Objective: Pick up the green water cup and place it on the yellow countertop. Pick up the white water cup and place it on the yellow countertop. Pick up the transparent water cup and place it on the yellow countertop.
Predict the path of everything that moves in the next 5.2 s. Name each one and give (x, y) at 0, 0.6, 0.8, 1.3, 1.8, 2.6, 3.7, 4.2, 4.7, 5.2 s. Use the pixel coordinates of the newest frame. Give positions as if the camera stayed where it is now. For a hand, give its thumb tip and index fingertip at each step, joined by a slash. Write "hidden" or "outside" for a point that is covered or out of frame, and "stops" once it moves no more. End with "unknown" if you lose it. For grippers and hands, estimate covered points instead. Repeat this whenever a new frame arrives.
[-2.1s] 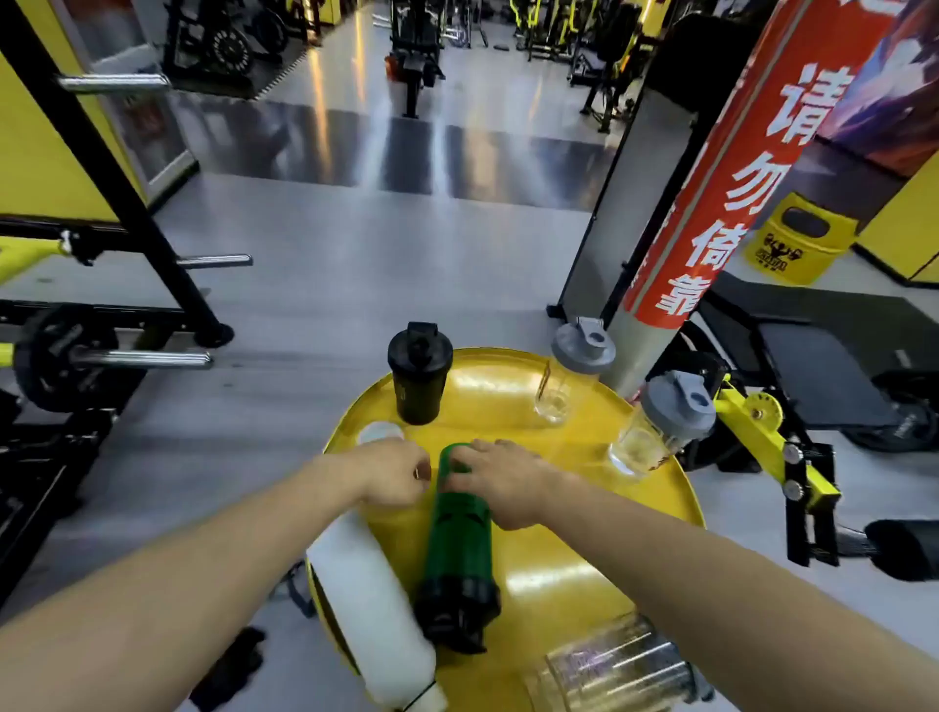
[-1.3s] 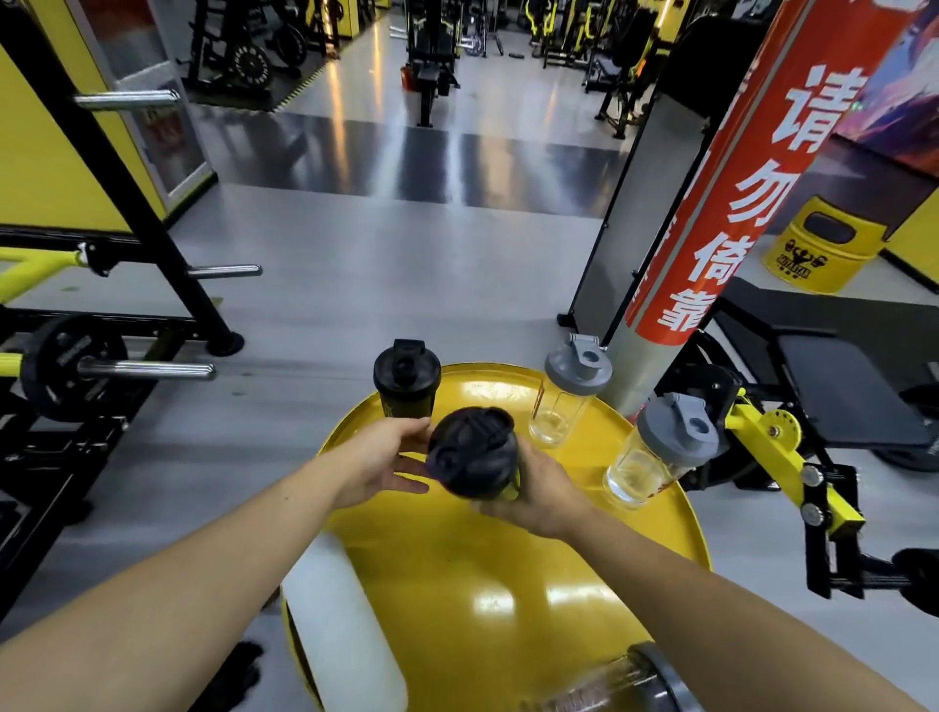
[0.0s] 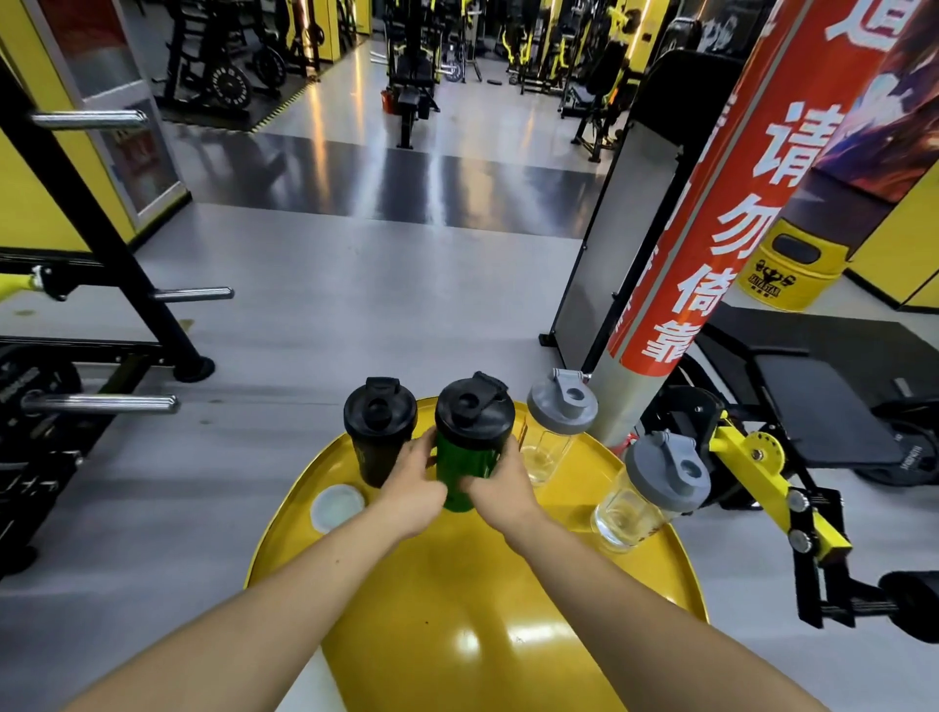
green shaker bottle with black lid: (469, 445) (466, 428) stops
white bottle: (314, 687) (314, 687) (314, 687) (314, 687) outside (367, 547) (363, 531) stops
large clear shaker with gray lid: outside outside outside outside outside outside outside outside (542, 650) (506, 536)
left hand: (437, 489)/(438, 423) (440, 495)/(442, 420) (444, 494)/(438, 431) (414, 524)/(413, 524) (255, 588)/(284, 586) (296, 568)/(340, 534) (451, 640)/(437, 641) outside (582, 704)/(544, 608) (524, 603)/(467, 511)
right hand: (458, 483)/(484, 429) (450, 461)/(487, 428) (456, 470)/(487, 435) (480, 546)/(478, 528) (347, 665)/(264, 696) (341, 616)/(357, 519) (473, 624)/(470, 581) outside/(590, 702) (559, 603)/(558, 557) (484, 540)/(552, 465)

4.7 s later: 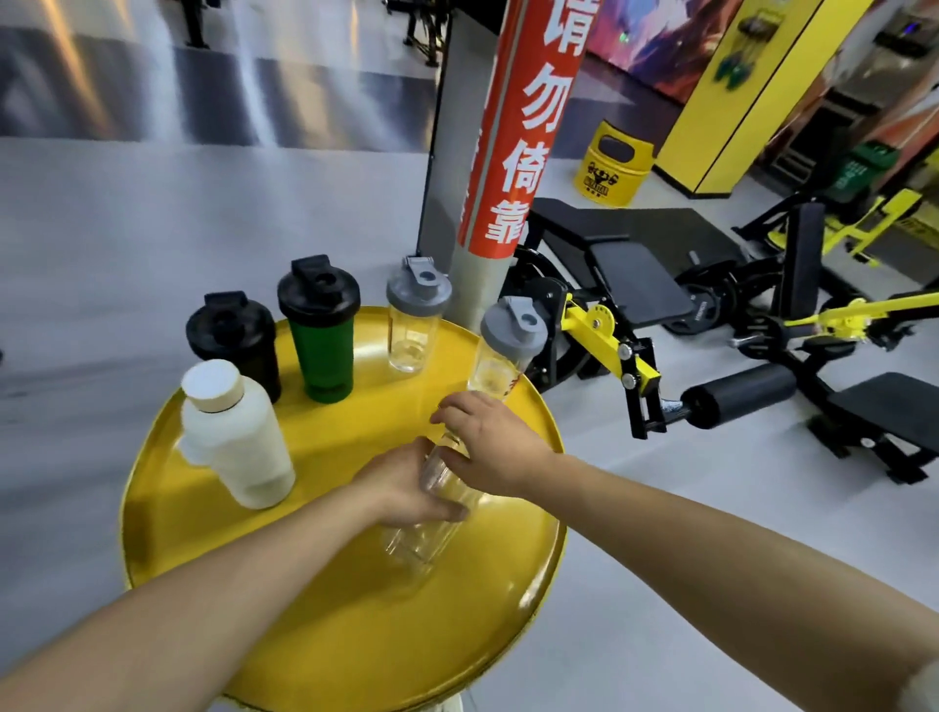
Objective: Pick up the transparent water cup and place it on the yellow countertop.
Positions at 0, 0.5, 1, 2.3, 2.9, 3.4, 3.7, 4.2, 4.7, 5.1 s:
large clear shaker with gray lid: (440, 499) (389, 416) (370, 413) (352, 417) stops
clear shaker with gray lid, red print: (505, 349) (505, 349) (505, 349) (505, 349) (505, 349) (508, 351) (486, 373) (459, 392) (451, 398) (451, 398)
left hand: (470, 513)/(434, 462) (413, 458)/(349, 401) (388, 432)/(340, 373) (383, 448)/(320, 434) (495, 391)/(470, 378) (510, 367)/(480, 323) (484, 391)/(463, 353) (454, 418)/(430, 373) (432, 364)/(418, 339) (330, 238)/(310, 225)
right hand: (441, 449)/(437, 417) (364, 410)/(416, 339) (380, 432)/(373, 339) (384, 432)/(378, 366) (509, 412)/(504, 399) (513, 372)/(527, 338) (492, 400)/(504, 352) (464, 422)/(482, 373) (503, 316)/(479, 287) (358, 240)/(350, 205)

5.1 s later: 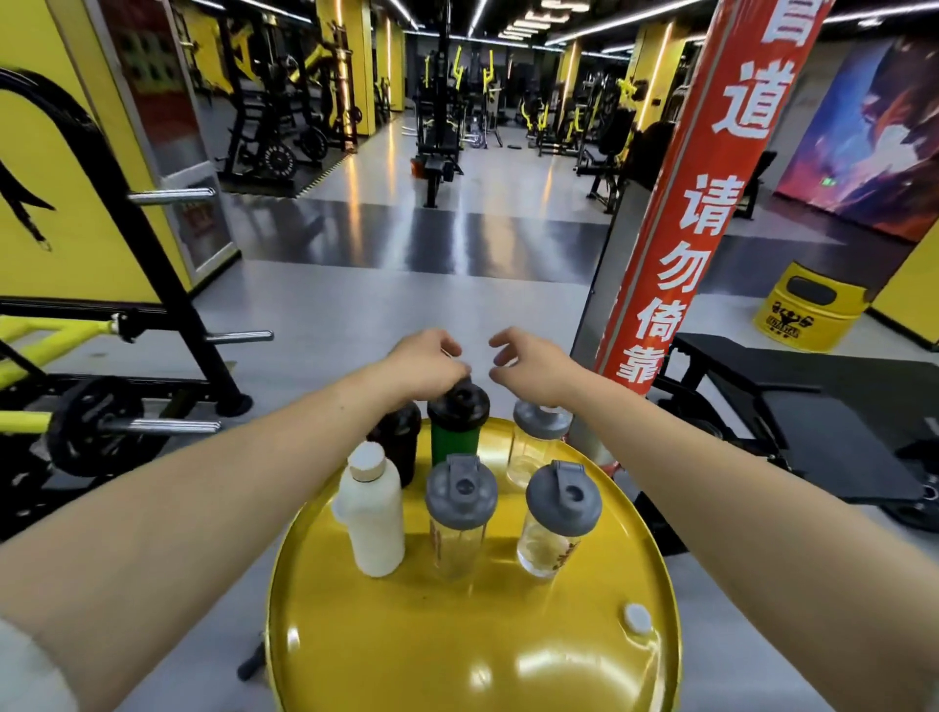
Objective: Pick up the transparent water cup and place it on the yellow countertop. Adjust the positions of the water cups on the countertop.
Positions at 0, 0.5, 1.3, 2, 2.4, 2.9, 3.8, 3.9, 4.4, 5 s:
left hand: (470, 367)/(459, 355) (368, 395)/(364, 391) (372, 409)/(375, 406) (381, 367)/(382, 369) (431, 374)/(434, 383) (421, 375)/(431, 394) (426, 373)/(435, 394) (428, 369)/(435, 390) (504, 353)/(511, 361) (526, 377)/(518, 400)
right hand: (492, 369)/(493, 342) (404, 422)/(412, 378) (397, 430)/(414, 403) (432, 390)/(437, 353) (480, 397)/(490, 376) (500, 407)/(486, 408) (506, 412)/(486, 406) (509, 411)/(492, 402) (591, 386)/(570, 370) (588, 425)/(569, 418)

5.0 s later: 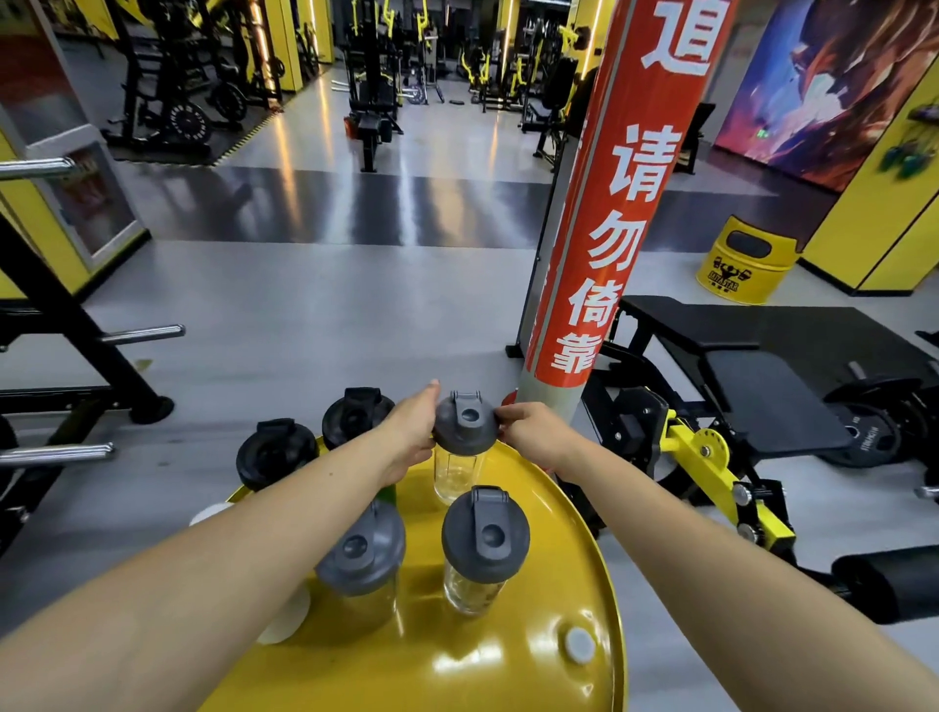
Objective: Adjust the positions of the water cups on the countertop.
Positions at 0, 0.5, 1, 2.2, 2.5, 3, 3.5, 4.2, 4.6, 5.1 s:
clear shaker with gray lid, red print: (481, 551) (481, 551) (481, 551) (467, 544) (467, 545) (451, 566) stops
left hand: (437, 385)/(436, 408) (434, 380)/(428, 409) (438, 392)/(426, 417) (441, 440)/(437, 497) (445, 443)/(434, 483) (419, 415)/(415, 440) (333, 426)/(330, 470) (339, 428)/(330, 494) (343, 428)/(336, 484) (333, 415)/(325, 460)
right hand: (515, 434)/(495, 424) (512, 439)/(494, 436) (523, 440)/(512, 412) (500, 495)/(493, 488) (500, 492)/(492, 489) (494, 452)/(482, 439) (374, 568)/(397, 493) (358, 576)/(387, 506) (353, 576)/(383, 507) (354, 586)/(385, 495)

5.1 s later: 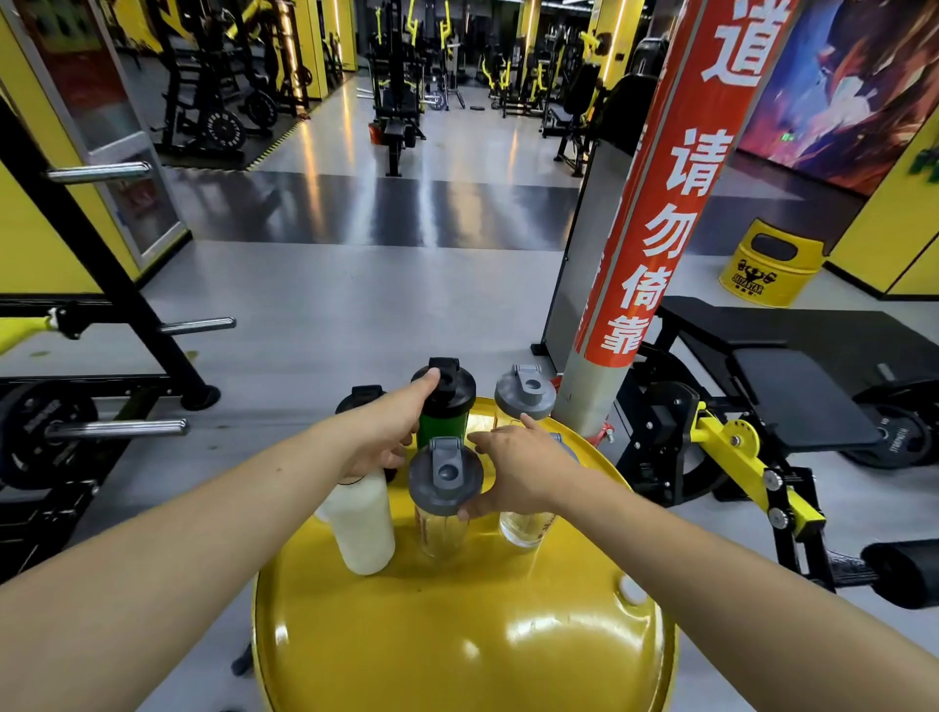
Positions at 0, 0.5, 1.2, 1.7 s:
large clear shaker with gray lid: (443, 498) (430, 520) stops
left hand: (440, 370)/(420, 415) (324, 356)/(342, 404) (318, 406)/(337, 458) (322, 400)/(341, 453)
right hand: (456, 511)/(471, 445) (383, 502)/(389, 428) (350, 508)/(378, 459) (355, 499)/(377, 458)

